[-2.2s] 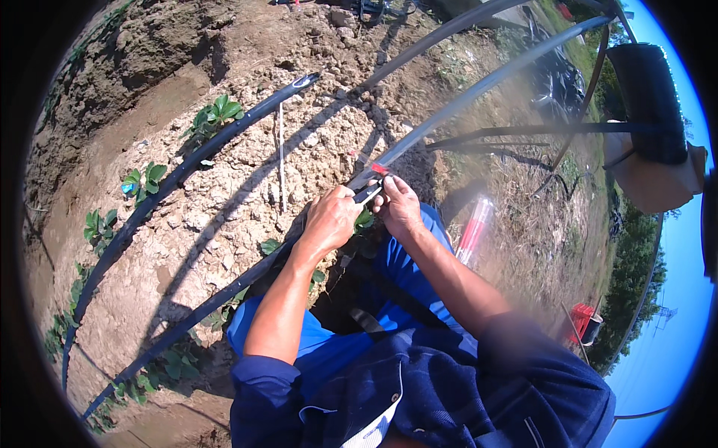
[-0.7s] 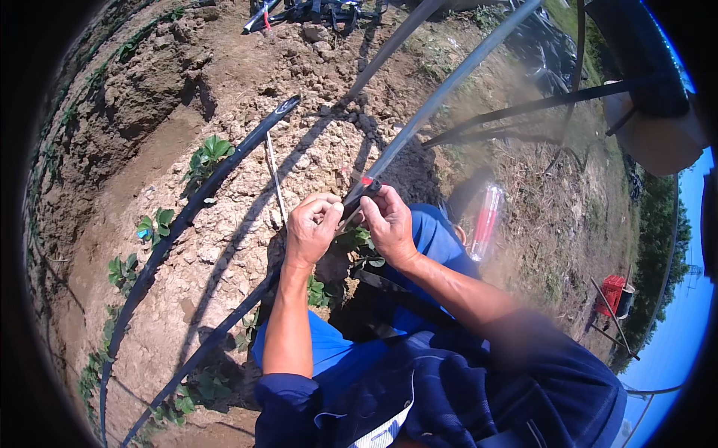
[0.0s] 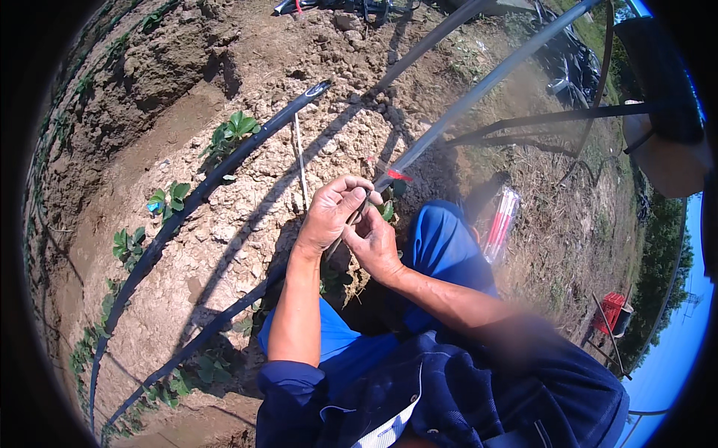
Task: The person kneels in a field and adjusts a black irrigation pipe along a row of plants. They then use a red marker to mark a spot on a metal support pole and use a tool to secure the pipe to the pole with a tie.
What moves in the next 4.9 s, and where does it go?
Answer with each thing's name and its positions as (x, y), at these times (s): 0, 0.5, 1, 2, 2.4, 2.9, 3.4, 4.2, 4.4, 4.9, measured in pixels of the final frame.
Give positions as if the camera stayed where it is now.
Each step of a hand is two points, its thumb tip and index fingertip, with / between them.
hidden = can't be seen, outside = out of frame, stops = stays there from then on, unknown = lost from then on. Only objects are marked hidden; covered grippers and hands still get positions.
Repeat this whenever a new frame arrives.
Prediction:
black drip irrigation pipe: (249, 298) (246, 301) (243, 304) (252, 300) (258, 292) (259, 292) (260, 289) (267, 292) (263, 301) (262, 282)
thin wooden stick: (346, 232) (343, 239) (352, 221) (433, 180) (450, 156) (415, 157) (417, 162) (420, 188) (407, 192) (393, 197)
left hand: (363, 190)/(372, 188) (351, 184)/(366, 178) (345, 181)/(361, 174) (371, 197)/(380, 181) (375, 204)/(385, 184) (379, 206)/(386, 189) (390, 202)/(390, 187) (395, 217)/(394, 193) (379, 225)/(379, 214) (363, 202)/(354, 205)
right hand: (342, 227)/(356, 215) (339, 240)/(341, 235) (348, 240)/(348, 231) (431, 193)/(423, 196) (458, 141)/(447, 138) (444, 132)/(432, 131) (420, 152)/(416, 151) (419, 182)/(411, 190) (422, 174)/(415, 181) (406, 174)/(404, 182)

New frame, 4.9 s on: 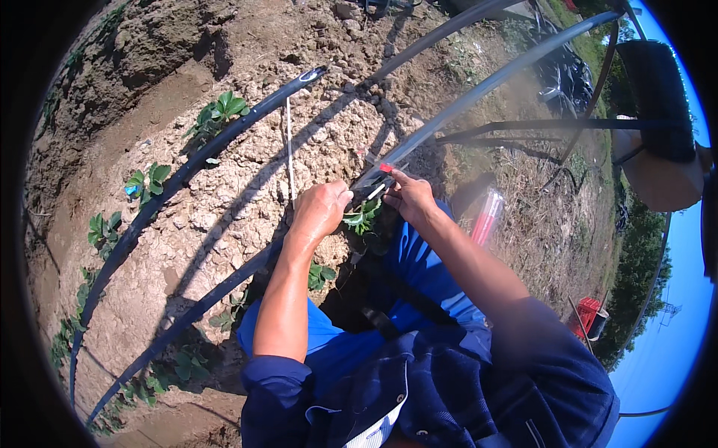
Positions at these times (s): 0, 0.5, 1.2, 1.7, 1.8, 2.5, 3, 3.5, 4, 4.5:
black drip irrigation pipe: (241, 274) (246, 277) (247, 275) (249, 281) (250, 279) (252, 281) (251, 278) (253, 276) (256, 271) (259, 272)
thin wooden stick: (378, 190) hidden hidden hidden hidden (433, 173) (426, 167) hidden hidden hidden
left hand: (349, 194)/(339, 197) (357, 193)/(347, 198) (351, 195)/(348, 196) (353, 192)/(357, 192) (360, 191)/(358, 193) (376, 193)/(363, 199) (359, 188)/(359, 194) (360, 192)/(363, 194) (358, 192)/(359, 192) (357, 195)/(358, 197)
right hand: (393, 168)/(391, 176) (378, 203)/(378, 184) (376, 208)/(372, 200) (409, 177)/(405, 169) (418, 172)/(416, 163) (441, 173)/(442, 169) (443, 168)/(447, 170) (435, 179)/(438, 177) (419, 179)/(421, 180) (415, 179)/(415, 180)

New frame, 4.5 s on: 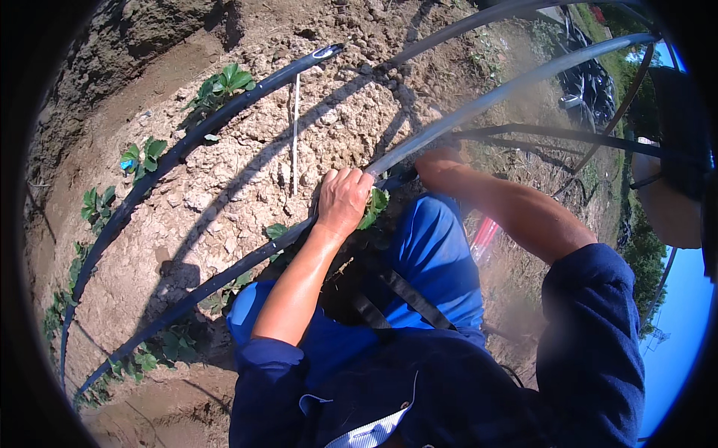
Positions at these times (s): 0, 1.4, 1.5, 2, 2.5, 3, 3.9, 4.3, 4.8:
black drip irrigation pipe: (252, 260) (287, 278) stops
thin wooden stick: (295, 133) (285, 130) (283, 120) (288, 123) (500, 271) (480, 298) (486, 357) (475, 346) (457, 328)
left hand: (364, 183)/(365, 185) (298, 177)/(281, 174) (297, 167)/(279, 165) (288, 167)/(277, 170) (459, 302)/(457, 301) (248, 273)/(252, 260) (243, 248)/(222, 240) (253, 258)/(230, 250) (247, 253)/(229, 243)
right hand: (427, 172)/(426, 173) (404, 159)/(403, 155) (415, 166)/(414, 158) (468, 272)/(468, 270) (493, 277)/(477, 280) (470, 304)/(468, 307) (476, 365)/(476, 365) (498, 382)/(500, 384) (453, 328)/(455, 324)

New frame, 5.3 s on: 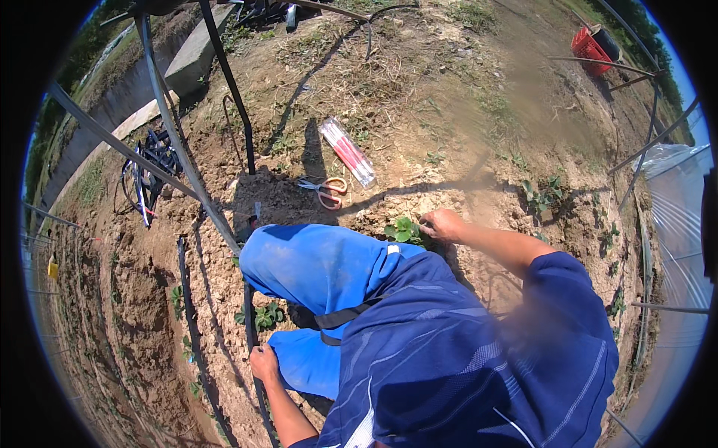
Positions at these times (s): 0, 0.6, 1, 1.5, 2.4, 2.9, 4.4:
left hand: (266, 345)/(263, 350) (270, 348)/(266, 350) (269, 324)/(261, 326) (200, 287)/(184, 287) unknown
right hand: (421, 229)/(423, 224) (373, 89)/(366, 69) outside unknown

